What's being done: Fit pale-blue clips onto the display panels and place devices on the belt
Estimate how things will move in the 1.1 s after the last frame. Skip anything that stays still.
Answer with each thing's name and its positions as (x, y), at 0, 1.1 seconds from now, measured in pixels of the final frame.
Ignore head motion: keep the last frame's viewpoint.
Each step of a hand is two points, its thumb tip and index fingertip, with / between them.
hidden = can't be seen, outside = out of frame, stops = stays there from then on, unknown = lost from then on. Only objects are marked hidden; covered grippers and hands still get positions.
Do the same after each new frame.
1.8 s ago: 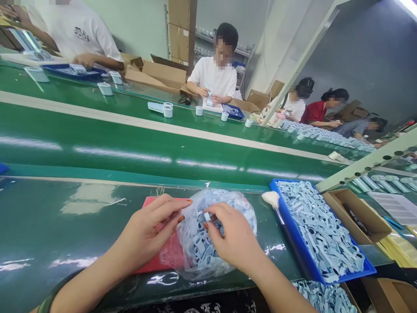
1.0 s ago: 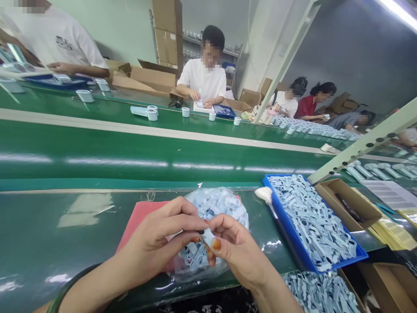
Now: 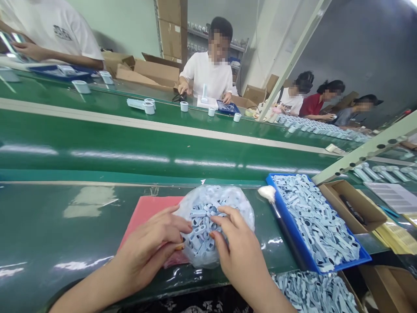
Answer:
left hand: (172, 234)/(180, 246) (201, 226)/(200, 209)
right hand: (214, 232)/(206, 221) (207, 228)/(201, 228)

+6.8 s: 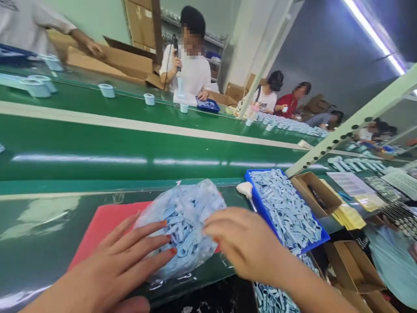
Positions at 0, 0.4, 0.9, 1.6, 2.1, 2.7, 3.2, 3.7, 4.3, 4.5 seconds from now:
clear plastic bag of pale-blue clips: (180, 228) (169, 232) (172, 229) (193, 227) stops
small pale-blue clip: hidden hidden hidden hidden hidden hidden (201, 214) (207, 225) (200, 230) (198, 228)
left hand: (156, 291)/(174, 253) (117, 250)/(137, 251) (117, 250)/(134, 253) (181, 259)/(206, 260) (168, 235)/(179, 240) (198, 219)/(196, 220) (192, 211)/(194, 212) (194, 223)/(203, 220) (191, 230)/(200, 228) (190, 226)/(197, 225)
right hand: (220, 231)/(206, 229) (186, 217)/(181, 217) (183, 221)/(171, 223) (243, 253)/(237, 259) (239, 256)/(224, 247) (214, 238)/(208, 234) (208, 215)/(204, 213) (206, 226)/(200, 222) (205, 228)/(195, 229) (202, 228)/(195, 231)

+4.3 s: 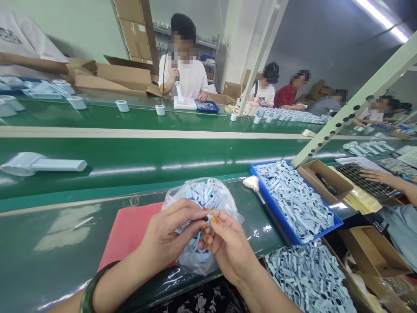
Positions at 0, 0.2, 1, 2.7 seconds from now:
left hand: (201, 220)/(209, 217) (200, 216)/(207, 215) (188, 242)/(195, 252) (194, 222)/(199, 223)
right hand: (213, 216)/(206, 220) (212, 216)/(205, 221) (222, 243)/(219, 240) (207, 221)/(202, 229)

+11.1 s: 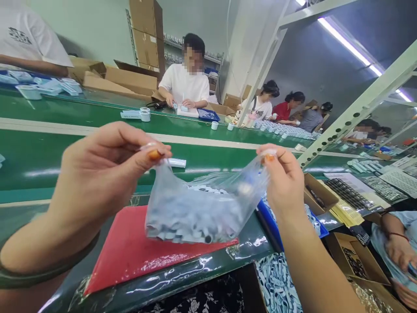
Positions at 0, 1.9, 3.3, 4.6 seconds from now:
clear plastic bag of pale-blue clips: (202, 207) (189, 238) (197, 234) (198, 236)
right hand: (265, 159)/(260, 161) (198, 192)/(193, 188) (221, 188)/(221, 198) (216, 198)/(215, 204)

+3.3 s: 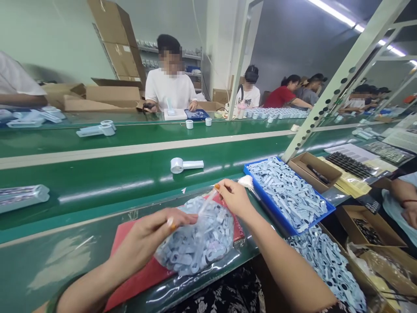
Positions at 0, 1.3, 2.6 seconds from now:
left hand: (181, 221)/(188, 229) (200, 212)/(186, 216) (192, 214)/(196, 215)
right hand: (215, 186)/(217, 195) (208, 197)/(208, 204) (200, 212)/(191, 210)

